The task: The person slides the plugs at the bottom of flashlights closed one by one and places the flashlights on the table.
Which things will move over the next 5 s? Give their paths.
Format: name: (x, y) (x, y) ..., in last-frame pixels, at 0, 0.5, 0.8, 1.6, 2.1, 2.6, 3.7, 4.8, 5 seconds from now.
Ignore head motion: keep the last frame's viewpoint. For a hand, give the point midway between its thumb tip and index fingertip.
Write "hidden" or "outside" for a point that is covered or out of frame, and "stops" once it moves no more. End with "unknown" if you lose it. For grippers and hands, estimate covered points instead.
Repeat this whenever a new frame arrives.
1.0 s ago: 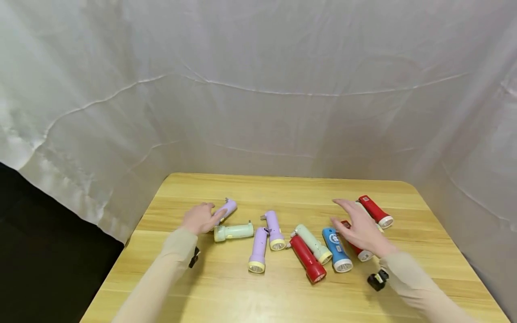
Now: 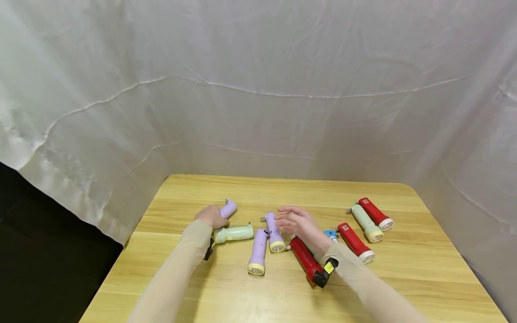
purple flashlight with yellow head: (224, 213) (223, 213) (222, 209) (238, 208) (249, 217) (254, 223) stops
left hand: (225, 221) (224, 218) (225, 213) (243, 213) (255, 223) (262, 230) (262, 225) stops
right hand: (282, 212) (279, 213) (280, 212) (281, 206) (273, 210) (268, 215) (266, 209) stops

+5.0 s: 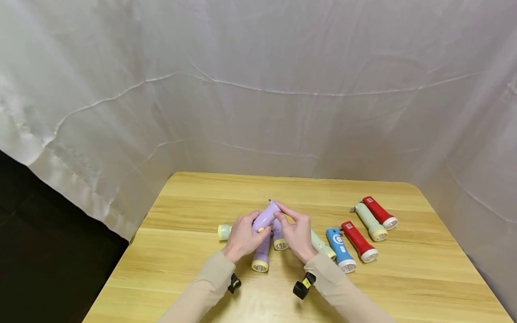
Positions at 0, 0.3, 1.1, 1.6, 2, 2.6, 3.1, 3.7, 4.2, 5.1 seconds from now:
purple flashlight with yellow head: (263, 219) (264, 220) (264, 218) (264, 218) (263, 218) (266, 221) (267, 222) (270, 222) (258, 213) (221, 196)
left hand: (270, 222) (270, 223) (270, 219) (270, 221) (269, 220) (272, 225) (274, 225) (275, 229) (262, 219) (226, 197)
right hand: (276, 207) (276, 208) (278, 206) (277, 208) (276, 209) (280, 210) (283, 209) (286, 210) (289, 213) (293, 221)

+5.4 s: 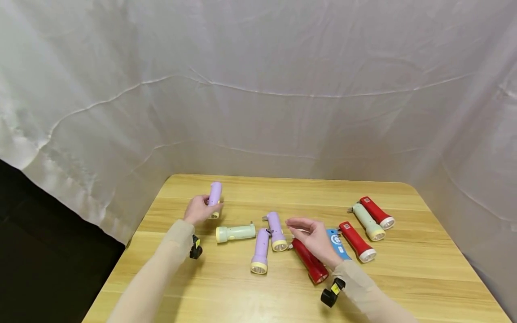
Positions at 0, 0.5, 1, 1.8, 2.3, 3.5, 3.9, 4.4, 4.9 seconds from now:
left hand: (219, 202) (219, 206) (225, 205) (223, 206) (221, 203) (230, 195) (247, 218) (246, 232) (242, 235)

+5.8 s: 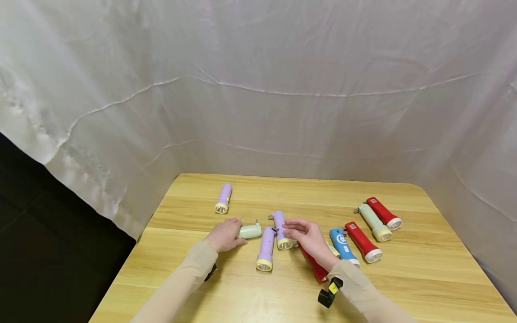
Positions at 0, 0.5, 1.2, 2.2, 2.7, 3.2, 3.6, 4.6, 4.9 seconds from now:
pale green flashlight with yellow head: (245, 232) (244, 230) (253, 221) (265, 220) (268, 220) stops
left hand: (245, 235) (247, 233) (256, 226) (268, 225) (272, 227) stops
right hand: (287, 227) (288, 227) (288, 220) (286, 207) stops

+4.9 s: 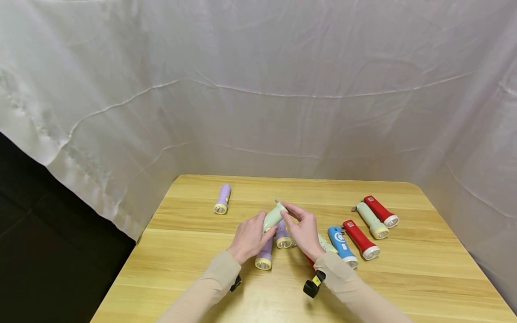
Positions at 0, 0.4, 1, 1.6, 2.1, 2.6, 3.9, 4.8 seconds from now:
right hand: (283, 207) (282, 207) (283, 208) (285, 212) (288, 207) (288, 209) (288, 212) (290, 214)

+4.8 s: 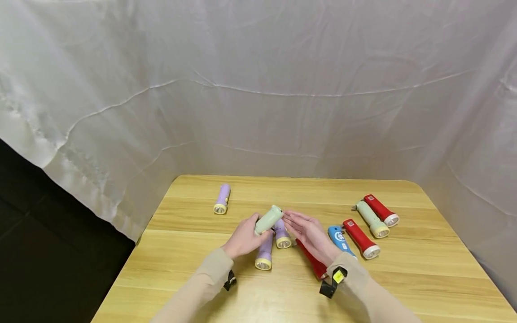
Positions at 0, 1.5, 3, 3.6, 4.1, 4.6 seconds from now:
pale green flashlight with yellow head: (267, 222) (245, 204) (246, 197) stops
left hand: (270, 228) (249, 212) (249, 203) stops

